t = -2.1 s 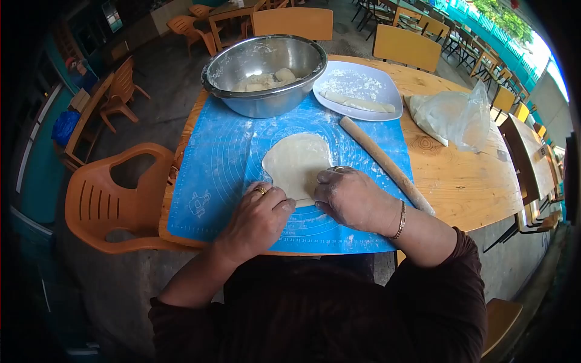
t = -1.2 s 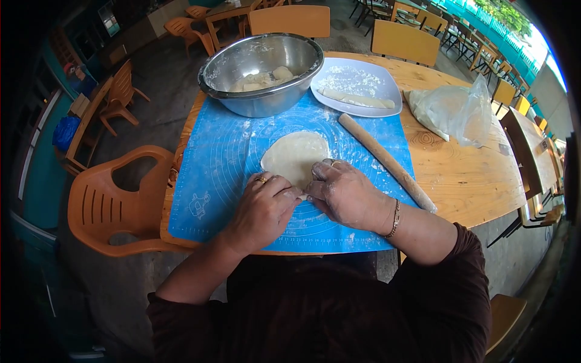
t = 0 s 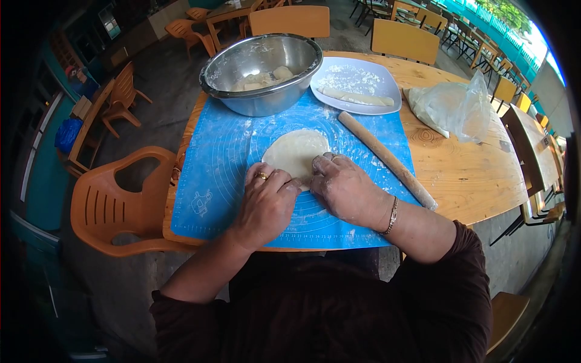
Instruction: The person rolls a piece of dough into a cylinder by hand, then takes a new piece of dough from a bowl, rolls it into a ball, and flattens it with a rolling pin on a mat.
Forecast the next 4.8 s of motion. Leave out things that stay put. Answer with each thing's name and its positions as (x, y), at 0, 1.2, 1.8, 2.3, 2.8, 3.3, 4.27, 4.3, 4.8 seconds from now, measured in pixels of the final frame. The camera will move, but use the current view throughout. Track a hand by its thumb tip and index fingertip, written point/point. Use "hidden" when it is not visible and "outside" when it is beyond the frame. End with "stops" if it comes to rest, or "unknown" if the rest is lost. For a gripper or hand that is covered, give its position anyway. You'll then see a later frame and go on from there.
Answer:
clear plastic flour bag: (448, 110) (448, 110) (452, 110) (444, 110) (440, 107) (436, 105) (446, 107) (447, 107) (446, 117)
left hand: (298, 193)/(299, 184) (295, 198)/(294, 184) (297, 201)/(294, 181) (297, 197)/(293, 181) (297, 197)/(295, 180) (296, 196)/(294, 180) (292, 200)/(292, 185) (291, 201)/(290, 185) (280, 201)/(273, 190)
right hand: (317, 191)/(316, 187) (332, 184)/(326, 174) (478, 51)/(481, 62) (461, 82)/(453, 84) (458, 96)/(466, 103) (434, 101)/(432, 95) (459, 93)/(459, 98) (462, 90)/(462, 97) (306, 172)/(299, 168)

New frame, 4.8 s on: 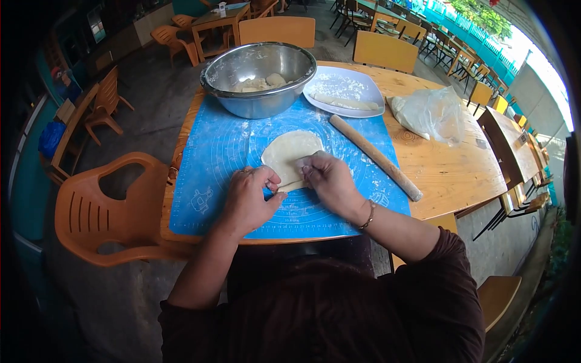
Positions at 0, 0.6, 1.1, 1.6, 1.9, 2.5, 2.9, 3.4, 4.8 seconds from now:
left hand: (282, 195)/(275, 185) (292, 191)/(286, 185) (299, 194)/(302, 185) (296, 188)/(296, 183) (295, 188)/(291, 182) (298, 189)/(294, 179) (297, 187)/(295, 179) (298, 188)/(298, 180) (299, 187)/(292, 161)
right hand: (305, 168)/(298, 165) (304, 195)/(301, 168) (331, 182)/(327, 173) (321, 184)/(316, 177) (307, 196)/(300, 164) (288, 152)/(291, 132) (322, 188)/(319, 175) (318, 185)/(315, 178) (317, 174)/(311, 163)

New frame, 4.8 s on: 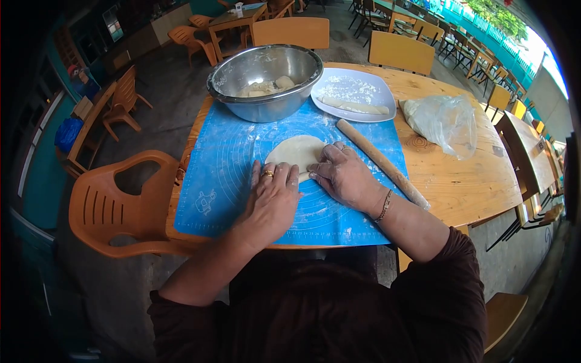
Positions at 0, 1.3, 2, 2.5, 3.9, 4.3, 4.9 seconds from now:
flattened piece of dough: (296, 156) (295, 154) (293, 152) (293, 151) (296, 143) (300, 140) (300, 133)
right hand: (319, 181)/(313, 169) (318, 189)/(316, 159) (312, 190)/(310, 160) (311, 189)/(309, 157) (309, 159)/(306, 133) (312, 155)/(307, 129) (317, 144)/(313, 118)

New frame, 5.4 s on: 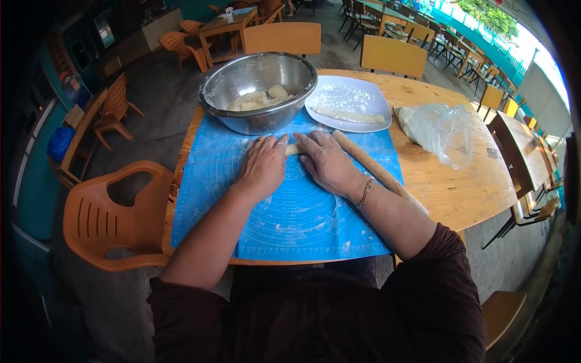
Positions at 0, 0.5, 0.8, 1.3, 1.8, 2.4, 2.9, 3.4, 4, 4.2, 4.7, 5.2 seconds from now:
flattened piece of dough: (293, 149) (308, 169) (306, 180) (304, 175) (304, 177) (301, 176) (299, 170) (297, 163) (300, 156) (303, 160) (298, 158) (303, 180)
left hand: (282, 155)/(284, 135) (298, 173)/(297, 167) (294, 189)/(284, 178) (299, 186)/(291, 161) (299, 194)/(297, 180) (299, 185)/(297, 173) (293, 179)/(293, 172) (291, 168)/(282, 140) (298, 173)/(291, 143) (302, 181)/(297, 151) (286, 164)/(285, 151) (297, 184)/(300, 171)
right hand: (307, 161)/(297, 136) (318, 182)/(312, 167) (330, 180)/(326, 170) (324, 163)/(314, 149) (319, 187)/(313, 178) (315, 181)/(309, 171) (311, 172)/(307, 164) (303, 175)/(301, 147) (310, 167)/(305, 141) (311, 179)/(304, 152) (316, 161)/(307, 151) (324, 180)/(316, 170)

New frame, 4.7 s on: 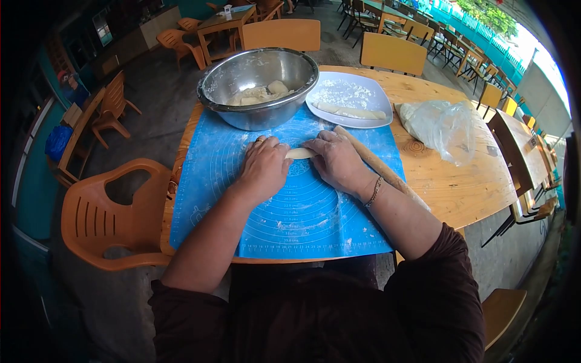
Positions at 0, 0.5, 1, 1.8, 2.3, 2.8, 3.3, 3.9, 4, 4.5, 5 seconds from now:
flattened piece of dough: (299, 153) (305, 176) (304, 175) (306, 176) (306, 178) (308, 180) stops
left hand: (287, 160)/(286, 146) (299, 180)/(302, 167) (298, 172)/(295, 154) (300, 170)/(296, 169) (310, 190)/(302, 172) (302, 183)/(298, 178) (303, 193)/(302, 191) (297, 190)/(297, 179) (297, 191)/(297, 179) (294, 194)/(296, 179) (292, 193)/(290, 188)
right hand: (318, 157)/(308, 147) (326, 176)/(318, 166) (319, 170)/(315, 159) (317, 168)/(318, 166) (322, 171)/(321, 168) (322, 187)/(322, 185) (323, 194)/(326, 189) (324, 187)/(320, 178) (324, 187)/(321, 178) (329, 185)/(321, 175) (322, 182)/(317, 174)

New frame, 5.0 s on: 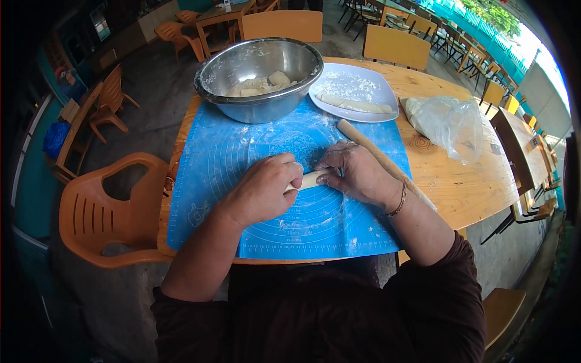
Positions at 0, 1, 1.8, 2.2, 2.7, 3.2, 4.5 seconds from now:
left hand: (295, 190)/(293, 184) (318, 176)/(321, 180) (304, 187)/(303, 179) (305, 190)/(305, 175) (303, 184)/(304, 171) (302, 178)/(303, 166) (310, 180)/(311, 174)
right hand: (327, 179)/(321, 170) (328, 171)/(319, 158) (321, 185)/(321, 177) (323, 188)/(315, 176) (324, 185)/(312, 172) (322, 180)/(315, 171) (324, 184)/(317, 181)

